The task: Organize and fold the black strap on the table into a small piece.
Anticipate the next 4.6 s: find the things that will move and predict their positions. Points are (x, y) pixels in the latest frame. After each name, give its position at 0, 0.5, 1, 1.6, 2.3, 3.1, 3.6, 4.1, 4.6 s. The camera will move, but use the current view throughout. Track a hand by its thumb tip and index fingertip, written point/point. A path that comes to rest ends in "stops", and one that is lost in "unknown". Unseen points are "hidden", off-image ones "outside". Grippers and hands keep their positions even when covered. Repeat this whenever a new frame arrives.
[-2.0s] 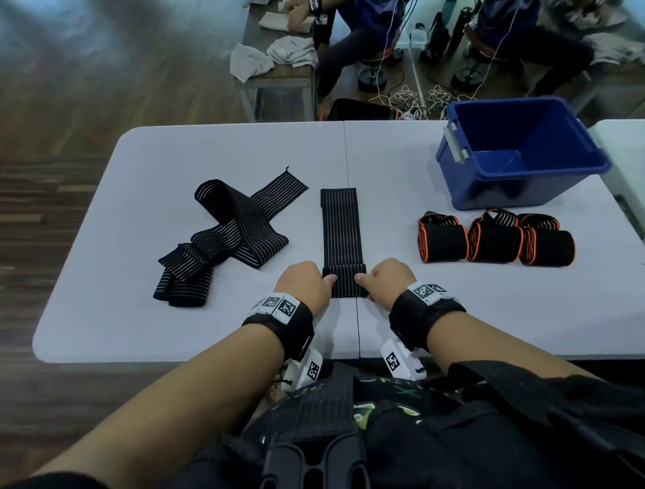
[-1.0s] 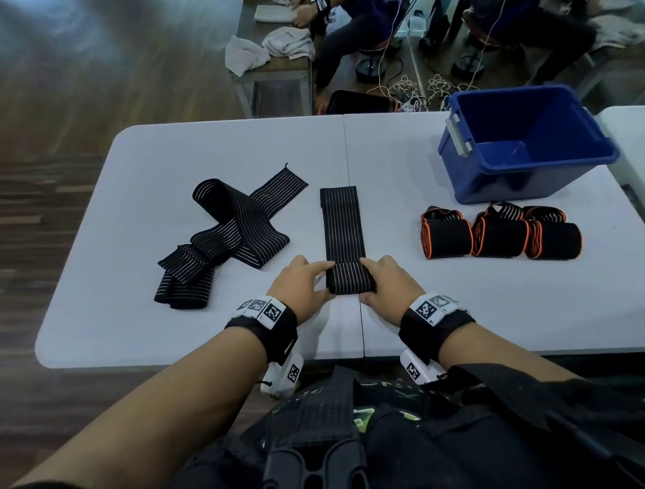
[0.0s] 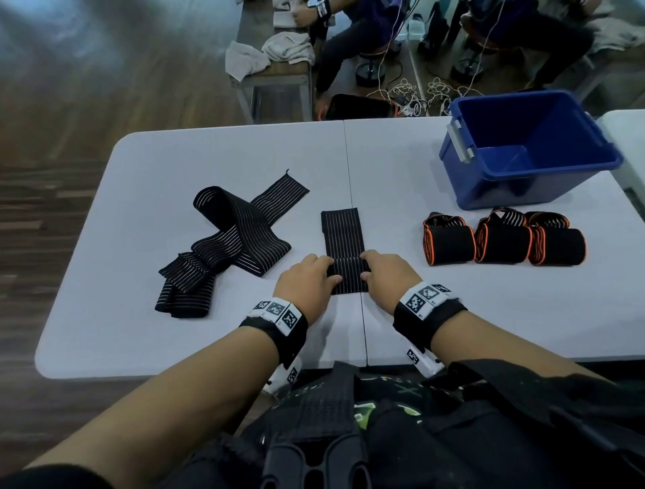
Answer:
black striped elastic strap: (346, 257) (346, 256) (344, 260) (338, 263) (433, 297) (577, 289) (586, 287) hidden hidden
black striped elastic strap: (241, 228) (241, 228) (241, 228) (241, 228) (241, 228) (241, 228) (241, 228) (241, 228) (253, 238)
left hand: (342, 276)/(331, 259) (332, 261)/(324, 280) (330, 267)/(313, 279) (340, 284)/(332, 245) (403, 256)/(402, 244) (428, 242)/(432, 228) (423, 235)/(422, 226) (301, 263)/(296, 252) (252, 265)/(258, 262)
right hand: (365, 272)/(364, 257) (358, 256)/(369, 272) (346, 257)/(366, 264) (344, 273)/(349, 243) (443, 293)/(444, 289) (600, 285)/(592, 298) (596, 243)/(597, 249) (379, 236)/(384, 240) (281, 254)/(278, 242)

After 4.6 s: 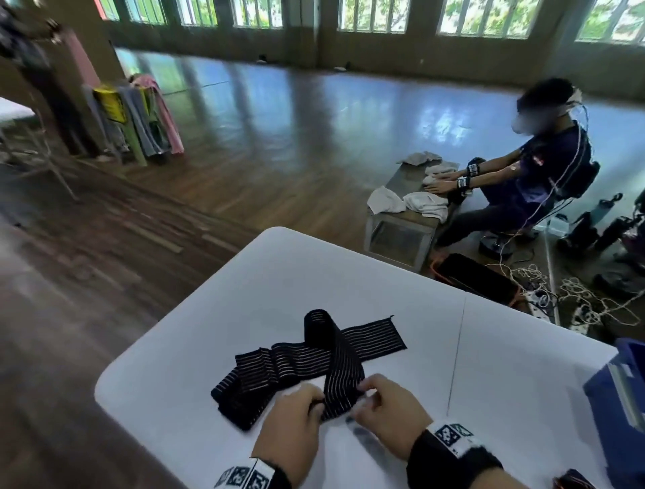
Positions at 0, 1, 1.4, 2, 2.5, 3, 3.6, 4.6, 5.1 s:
black striped elastic strap: (328, 361) (306, 367) (325, 348) (407, 260) (439, 329) (454, 314) (470, 348) (432, 432) (413, 440)
left hand: (320, 403)/(327, 403) (266, 370)/(253, 361) (265, 320)/(271, 311) (374, 175)/(412, 159) (499, 169)/(538, 154) (536, 165)/(575, 155) (582, 232)/(598, 198) (455, 312)/(463, 296) (441, 333)/(447, 318)
right hand: (355, 410)/(356, 393) (335, 377)/(325, 372) (366, 317)/(361, 315) (466, 184)/(472, 195) (554, 175)/(590, 186) (572, 240)/(615, 219) (618, 242)/(639, 204) outside outside

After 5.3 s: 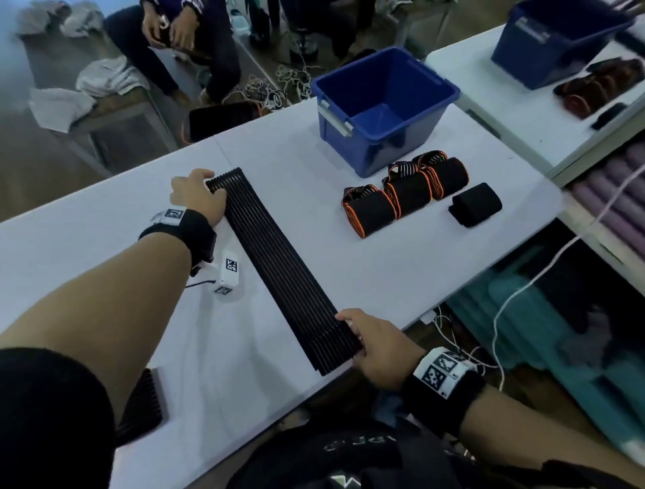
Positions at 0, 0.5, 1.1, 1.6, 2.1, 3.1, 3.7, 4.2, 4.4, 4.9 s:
black striped elastic strap: (280, 270) (277, 268) (280, 267) (284, 273) (285, 274) (281, 267) (277, 265) (273, 259) stops
left hand: (223, 190)/(212, 177) (326, 360)/(309, 340) (318, 368)/(308, 341) (301, 338)/(306, 332) (336, 385)/(319, 355) (303, 343)/(308, 340) (319, 352)/(308, 334) (286, 313)/(285, 316) (284, 308)/(286, 318) (282, 316)/(283, 302)
right hand: (355, 355)/(336, 314) (352, 357)/(333, 316) (344, 327)/(338, 325) (334, 319)/(348, 321) (331, 324)/(327, 320) (329, 318)/(332, 312) (337, 325)/(323, 322) (316, 291)/(322, 301) (312, 289)/(315, 289) (314, 315)/(312, 292)

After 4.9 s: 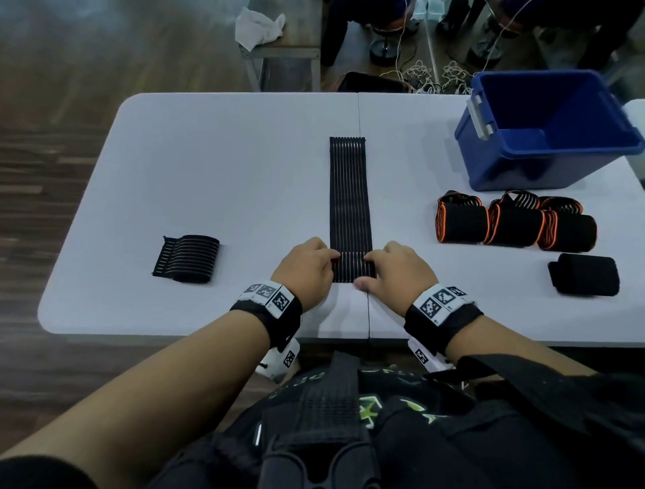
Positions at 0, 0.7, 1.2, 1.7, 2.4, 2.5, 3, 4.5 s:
left hand: (330, 262)/(337, 253) (333, 249)/(324, 239) (328, 264)/(338, 239) (338, 242)/(334, 259) (352, 258)/(341, 227) (346, 262)/(338, 227) (338, 231)/(328, 255) (329, 213)/(328, 202)
right hand: (356, 276)/(366, 259) (369, 247)/(378, 240) (372, 264)/(369, 244) (374, 236)/(381, 258) (360, 254)/(366, 236) (365, 259)/(366, 238) (370, 232)/(375, 250) (364, 208)/(369, 207)

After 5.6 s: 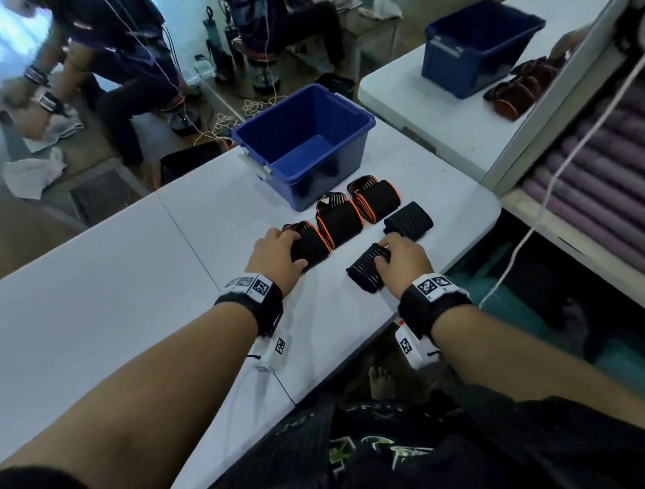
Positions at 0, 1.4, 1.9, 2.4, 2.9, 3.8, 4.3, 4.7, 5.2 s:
black striped elastic strap: (368, 268) hidden hidden (355, 259) stops
black striped elastic strap: hidden (63, 481) (112, 421) (170, 377) (114, 345) (116, 339) (95, 329) (90, 328) (82, 323)
left hand: (304, 260)/(297, 236) (98, 480)/(46, 483) (83, 441)/(77, 428) (146, 388)/(118, 411) (73, 353)/(76, 349) (67, 318)/(51, 305) (32, 309)/(39, 307) (21, 306)/(2, 292) (16, 308)/outside
right hand: (380, 258)/(382, 246) (167, 378)/(173, 372) (132, 410)/(123, 387) (176, 355)/(175, 347) (124, 307)/(108, 311) (90, 299)/(75, 293) (86, 276)/(79, 277) (64, 265)/(69, 270) (60, 279)/(60, 270)

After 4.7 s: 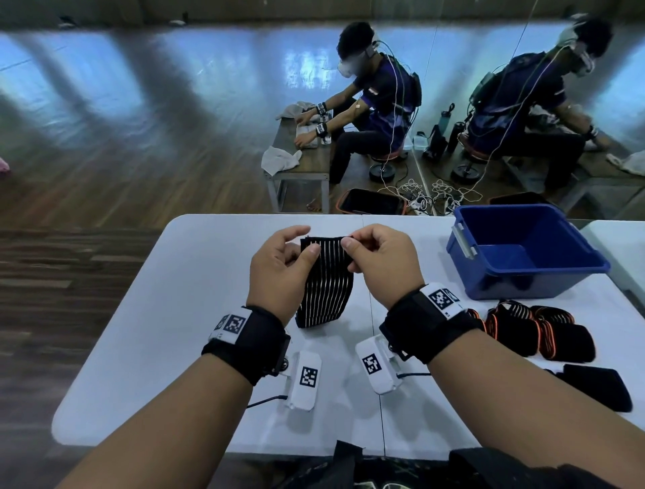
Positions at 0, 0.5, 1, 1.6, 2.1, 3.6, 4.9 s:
black striped elastic strap: (324, 282) (330, 277) (338, 252) (352, 323) (352, 326) (354, 330) (352, 319)
left hand: (313, 247)/(312, 233) (320, 247)/(317, 240) (323, 204)/(325, 178) (330, 248)/(332, 235) (340, 255)/(336, 245) (359, 437)/(357, 406) (344, 404)/(350, 376)
right hand: (346, 238)/(349, 243) (341, 245)/(351, 241) (340, 308)/(336, 284) (367, 385)/(367, 355) (367, 391)/(377, 374) (380, 431)/(377, 413) (376, 398)/(371, 386)

